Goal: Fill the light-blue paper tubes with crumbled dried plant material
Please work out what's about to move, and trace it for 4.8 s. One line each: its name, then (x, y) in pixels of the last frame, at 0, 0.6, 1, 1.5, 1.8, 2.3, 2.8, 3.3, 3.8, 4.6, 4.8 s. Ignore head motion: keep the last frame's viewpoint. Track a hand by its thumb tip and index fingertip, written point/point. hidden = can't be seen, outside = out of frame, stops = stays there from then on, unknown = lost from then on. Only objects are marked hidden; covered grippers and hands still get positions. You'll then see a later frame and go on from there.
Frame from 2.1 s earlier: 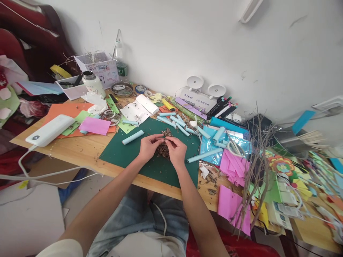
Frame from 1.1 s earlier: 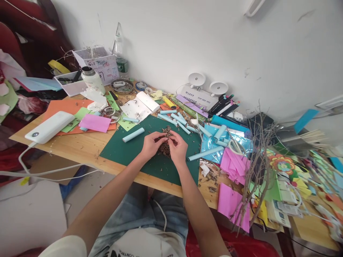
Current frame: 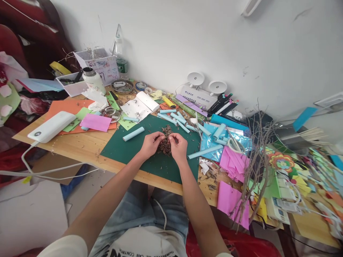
left hand: (164, 136)/(166, 139) (164, 137)/(166, 137) (163, 136)/(165, 139) (165, 139)/(167, 139) (165, 139)/(166, 139) (162, 136)/(164, 134) (161, 136)/(165, 134) (156, 134)/(164, 131) (161, 129)/(164, 128) (161, 130)/(163, 131) (165, 133)/(167, 134)
right hand: (170, 137)/(167, 137) (169, 138)/(166, 138) (170, 137)/(169, 137) (169, 139)/(165, 138) (168, 139)/(166, 140) (167, 139)/(166, 143) (173, 134)/(172, 133) (176, 133)/(171, 130) (175, 132)/(174, 127) (174, 133)/(172, 123) (169, 133)/(166, 129)

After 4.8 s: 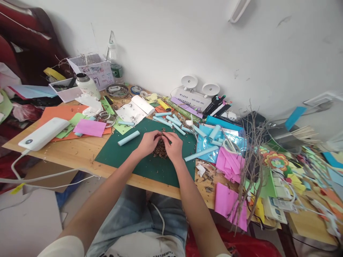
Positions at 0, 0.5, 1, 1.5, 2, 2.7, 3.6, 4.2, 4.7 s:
left hand: (160, 137)/(163, 138) (160, 139)/(162, 138) (161, 138)/(161, 138) (158, 138)/(161, 139) (159, 136)/(161, 136) (159, 140)/(162, 139) (163, 149)/(156, 134) (158, 159)/(155, 137) (165, 156)/(163, 140)
right hand: (164, 137)/(161, 133) (164, 137)/(161, 136) (164, 138)/(160, 139) (163, 138)/(161, 140) (161, 140)/(161, 135) (164, 140)/(162, 141) (177, 138)/(171, 134) (177, 136)/(173, 134) (163, 126)/(159, 127)

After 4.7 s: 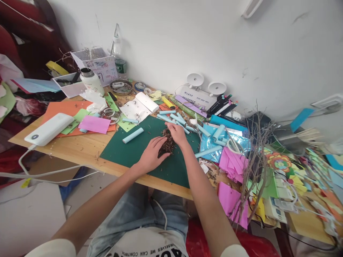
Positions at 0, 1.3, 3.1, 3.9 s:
pile of crumbled dried plant material: (167, 143) (167, 139) (169, 137) (169, 136)
left hand: (169, 154)/(168, 138) (162, 129)/(167, 127) (168, 125)/(168, 118) (167, 123)/(167, 115)
right hand: (168, 124)/(163, 125) (172, 130)/(169, 133) unknown

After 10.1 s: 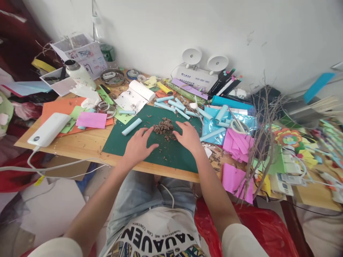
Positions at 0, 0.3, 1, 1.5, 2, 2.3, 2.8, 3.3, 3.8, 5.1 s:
left hand: (158, 142)/(154, 126) (165, 147)/(161, 125) (169, 130)/(164, 114) (158, 119)/(160, 113) (155, 122)/(158, 118) (164, 125)/(164, 119) (165, 123)/(165, 123) (161, 125)/(166, 122) (163, 128)/(165, 122) (168, 127)/(172, 122)
right hand: (176, 129)/(176, 121) (177, 130)/(173, 127) (182, 124)/(187, 118) (178, 121)/(174, 118) (171, 124)/(168, 121) (168, 123)/(166, 119) (169, 124)/(166, 121) (169, 127)/(165, 122) (171, 125)/(167, 118) (173, 122)/(172, 120)

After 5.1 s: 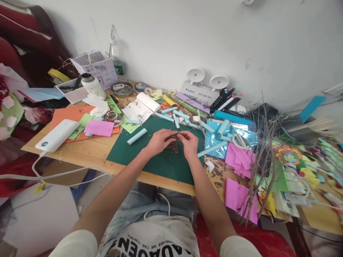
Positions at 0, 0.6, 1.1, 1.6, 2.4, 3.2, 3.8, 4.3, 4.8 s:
left hand: (174, 137)/(177, 133) (170, 133)/(172, 134) (173, 136)/(176, 134) (171, 136)/(173, 136) (163, 131)/(169, 129) (170, 135)/(173, 133) (166, 132)/(168, 131) (169, 136)/(171, 134) (169, 135)/(170, 134)

